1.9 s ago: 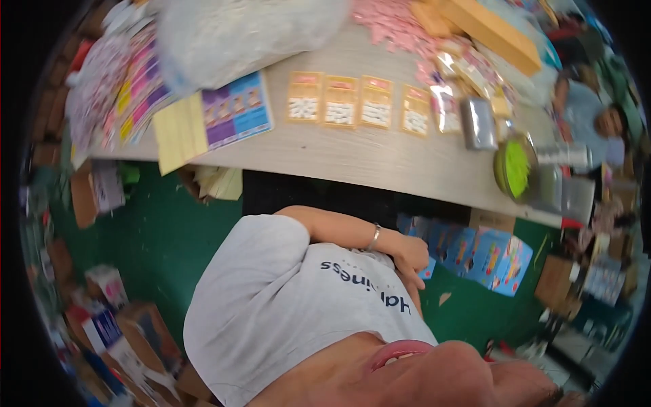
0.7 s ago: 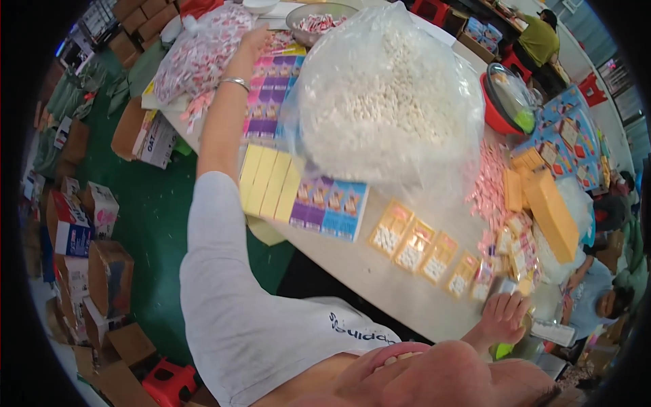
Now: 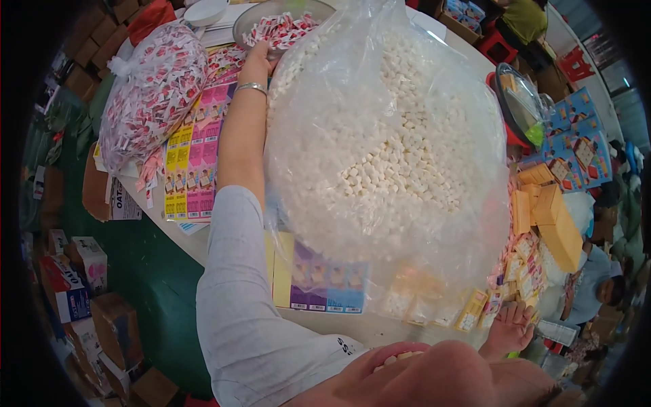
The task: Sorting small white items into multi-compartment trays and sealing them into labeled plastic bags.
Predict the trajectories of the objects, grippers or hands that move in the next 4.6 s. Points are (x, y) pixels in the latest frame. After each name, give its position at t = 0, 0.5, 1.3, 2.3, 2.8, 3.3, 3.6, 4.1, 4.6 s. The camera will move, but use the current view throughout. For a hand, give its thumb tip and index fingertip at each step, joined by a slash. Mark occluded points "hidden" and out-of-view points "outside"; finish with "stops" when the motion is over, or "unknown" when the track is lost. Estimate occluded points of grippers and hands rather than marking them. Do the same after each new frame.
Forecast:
translucent bowl of red-and-white sachets: (283, 27) (123, 27) (393, 387) (364, 364) (211, 313) (324, 369) (310, 338) (203, 254) (194, 35)
handful of red-and-white sachets: hidden hidden (351, 302) (543, 287) (502, 302) stops
handful of red-and-white sachets: hidden hidden hidden hidden hidden hidden (322, 282) (553, 241) (486, 242)
left hand: (265, 41)/(265, 42) (105, 85)/(121, 67) (281, 405)/(295, 360) (251, 385)/(253, 345) (180, 337)/(177, 301) (253, 372)/(257, 336) (270, 366)/(270, 332) (175, 280)/(177, 256) (178, 72)/(184, 69)
right hand: (535, 327)/(527, 319) (511, 324)/(505, 321) (369, 350)/(348, 336) (542, 271)/(552, 252) (480, 239)/(489, 215) (385, 351)/(388, 342) (321, 289)/(303, 271) (544, 227)/(545, 214) (494, 243)/(501, 230)

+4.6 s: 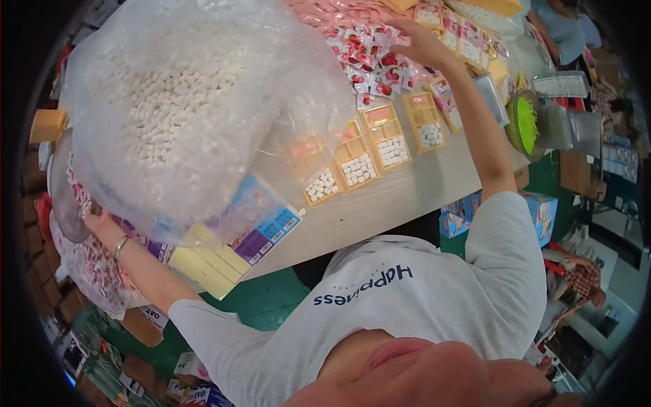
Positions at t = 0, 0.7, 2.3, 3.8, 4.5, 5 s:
strawberry sachet: hidden hidden hidden hidden (394, 85) (414, 101)
left hand: (88, 205)/(89, 198) (86, 190)/(89, 187) (336, 172)/(318, 152) (387, 178)/(363, 142) (410, 154)/(390, 120) (413, 151)/(395, 114)
right hand: (390, 42)/(384, 23) (399, 39)/(399, 38) (335, 128)/(342, 122) (401, 111)/(398, 109) (404, 90)/(406, 88) (425, 104)/(424, 99)

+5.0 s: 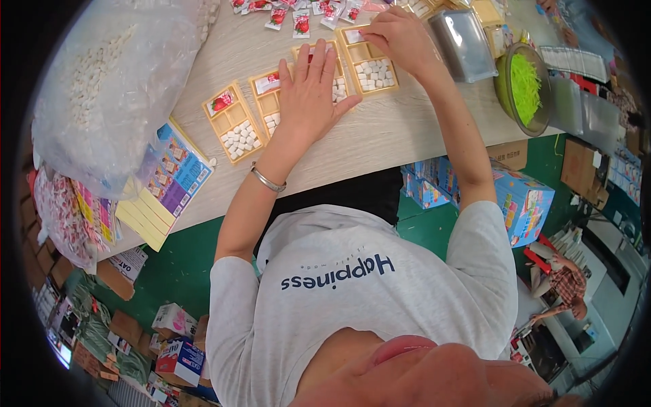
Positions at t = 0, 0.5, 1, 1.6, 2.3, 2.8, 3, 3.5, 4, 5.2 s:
labeled yellow candy tray: (408, 38) (408, 38) (398, 33) (422, 58) (420, 68) stops
clear plastic tray lid: hidden hidden hidden hidden hidden hidden hidden hidden (459, 42) (232, 138)
left hand: (354, 96)/(329, 51) (386, 88)/(367, 41) (435, 196)/(456, 192) outside (207, 174)/(169, 169) (221, 175)/(181, 166) (216, 171)/(178, 162) unknown
right hand: (366, 36)/(366, 32) (456, 44)/(468, 27) (409, 48)/(412, 26) (412, 67)/(418, 50) (230, 121)/(213, 86) (237, 134)/(226, 92) (282, 102)/(275, 60) (455, 48)/(459, 47) (458, 43)/(456, 45) (268, 127)/(268, 119)

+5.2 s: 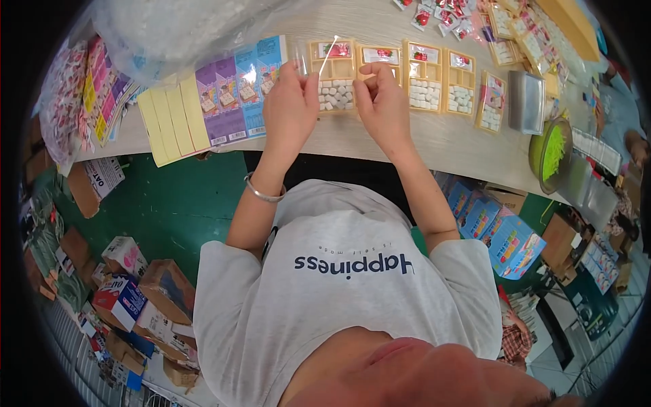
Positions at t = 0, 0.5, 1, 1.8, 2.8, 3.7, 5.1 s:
clear plastic tray lid: (328, 73) (343, 72) (332, 59) (322, 64) stops
clear plastic tray lid: hidden hidden (525, 101) (408, 103) (376, 75) (376, 76) (371, 68)
left hand: (317, 77)/(302, 69) (349, 78)/(339, 45) (357, 77)/(355, 37) (391, 106)/(384, 87) (407, 111)/(403, 56) (385, 107)/(404, 51) (431, 126)/(447, 96)
right hand: (360, 83)/(362, 76) (383, 98)/(386, 90) (523, 103)/(522, 103) (441, 97)/(432, 98) (526, 109)/(533, 106) (534, 108)/(535, 108) (524, 101)/(522, 102)

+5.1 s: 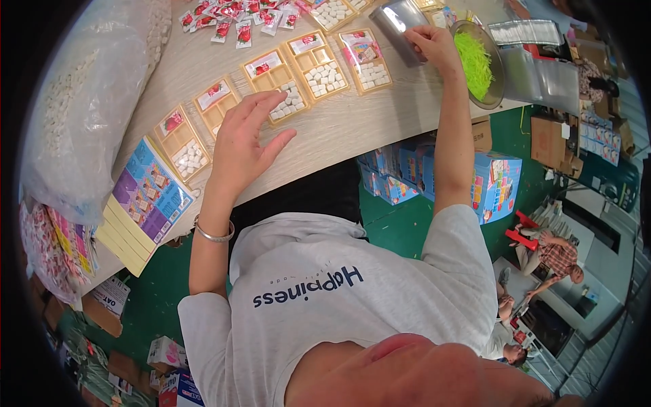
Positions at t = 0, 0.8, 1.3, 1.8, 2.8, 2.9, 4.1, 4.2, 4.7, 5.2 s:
clear plastic tray lid: (401, 31) (273, 85) (275, 84) (259, 90) stops
clear plastic tray lid: hidden outside outside (288, 61) (251, 116) (253, 116) (415, 2) outside hidden hidden
clear plastic tray lid: hidden hidden hidden hidden (377, 30) (339, 47) (311, 72) stops
left hand: (291, 133)/(285, 95) (276, 95)/(250, 80) (314, 93)/(295, 56) (288, 64)/(294, 36) (262, 100)/(258, 82) (262, 99)/(259, 82) (297, 72)/(289, 56) (253, 90)/(245, 72) (204, 124)/(182, 103) (149, 206)/(119, 215)
right hand: (404, 32)/(404, 35) (301, 82)/(308, 62) outside (320, 87)/(325, 78) (380, 58)/(367, 55) (374, 52)/(363, 51) (410, 36)/(408, 15) (424, 22)/(424, 6) (214, 122)/(194, 94) (159, 172)/(145, 159)

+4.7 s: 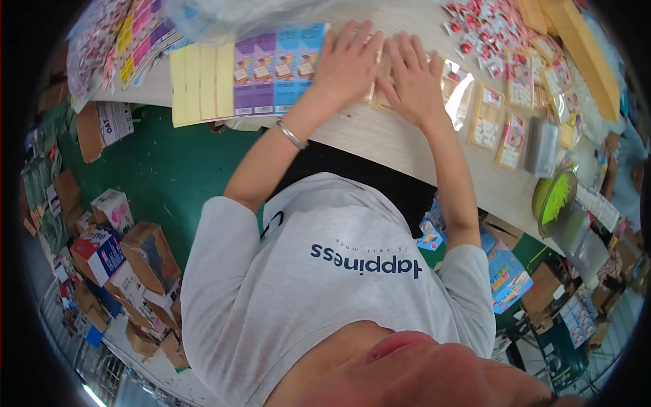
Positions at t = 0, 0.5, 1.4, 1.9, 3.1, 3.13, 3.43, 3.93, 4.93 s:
yellow compartment tray of white candies: (351, 69) (351, 69) (351, 69) (351, 69) (334, 153) (333, 153) (336, 161) (379, 142) (435, 114)
strawberry sachet: (361, 41) (361, 41) (361, 41) (361, 41) (332, 131) (331, 132) (332, 137) (379, 137) (441, 109)
clear plastic tray lid: (354, 65) (354, 65) (354, 65) (354, 65) (333, 153) (333, 153) (335, 161) (378, 142) (436, 114)
purple label strip: (243, 73) (243, 73) (233, 94) (326, 160) (334, 150) (333, 151) (334, 158) (361, 147) (418, 119)
left hand: (376, 68)/(377, 36) (252, 79)/(215, 59) (232, 47)/(232, 42) (264, 75)/(263, 53) (315, 151)/(311, 150) (317, 151)/(315, 150) (320, 166)/(327, 153) (347, 143)/(338, 116) (398, 134)/(404, 91)
right hand: (389, 77)/(397, 43) (304, 63)/(302, 40) (247, 58)/(237, 51) (370, 141)/(379, 132) (355, 148)/(373, 140) (355, 148)/(373, 141) (360, 150)/(364, 140) (384, 163)/(385, 142) (444, 118)/(448, 104)

